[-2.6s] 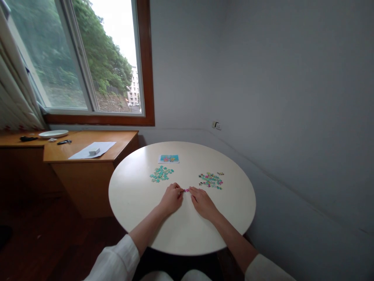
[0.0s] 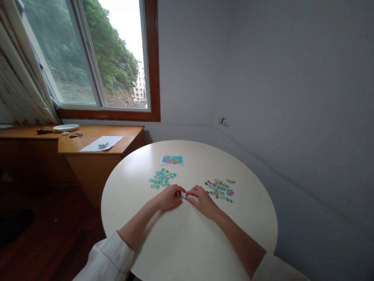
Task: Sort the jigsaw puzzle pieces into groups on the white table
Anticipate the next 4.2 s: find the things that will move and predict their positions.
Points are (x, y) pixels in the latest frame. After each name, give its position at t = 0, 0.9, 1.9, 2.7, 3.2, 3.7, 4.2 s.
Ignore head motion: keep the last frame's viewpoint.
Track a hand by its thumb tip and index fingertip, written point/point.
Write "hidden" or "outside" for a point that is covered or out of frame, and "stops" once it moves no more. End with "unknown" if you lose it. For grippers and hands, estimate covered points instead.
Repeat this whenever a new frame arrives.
left hand: (179, 201)/(185, 194) (177, 200)/(183, 198) (178, 201)/(185, 197) (180, 202)/(185, 198) (180, 202)/(185, 199) (182, 205)/(183, 201) (180, 204)/(182, 202)

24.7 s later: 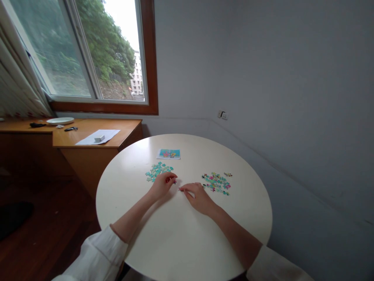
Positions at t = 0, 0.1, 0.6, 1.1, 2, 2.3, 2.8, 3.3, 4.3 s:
teal patterned jigsaw piece: (181, 190) (180, 190) (193, 188) stops
pink patterned jigsaw piece: hidden hidden hidden hidden (214, 190) (213, 191) (211, 191) (210, 191) (207, 194)
right hand: (185, 192)/(179, 192) (185, 194)/(178, 194) (195, 187)/(190, 189) (216, 186)/(217, 187) (214, 191)/(214, 191) (214, 192)/(214, 191) (211, 192)/(211, 193) (211, 193)/(209, 190) (207, 195)/(205, 191)

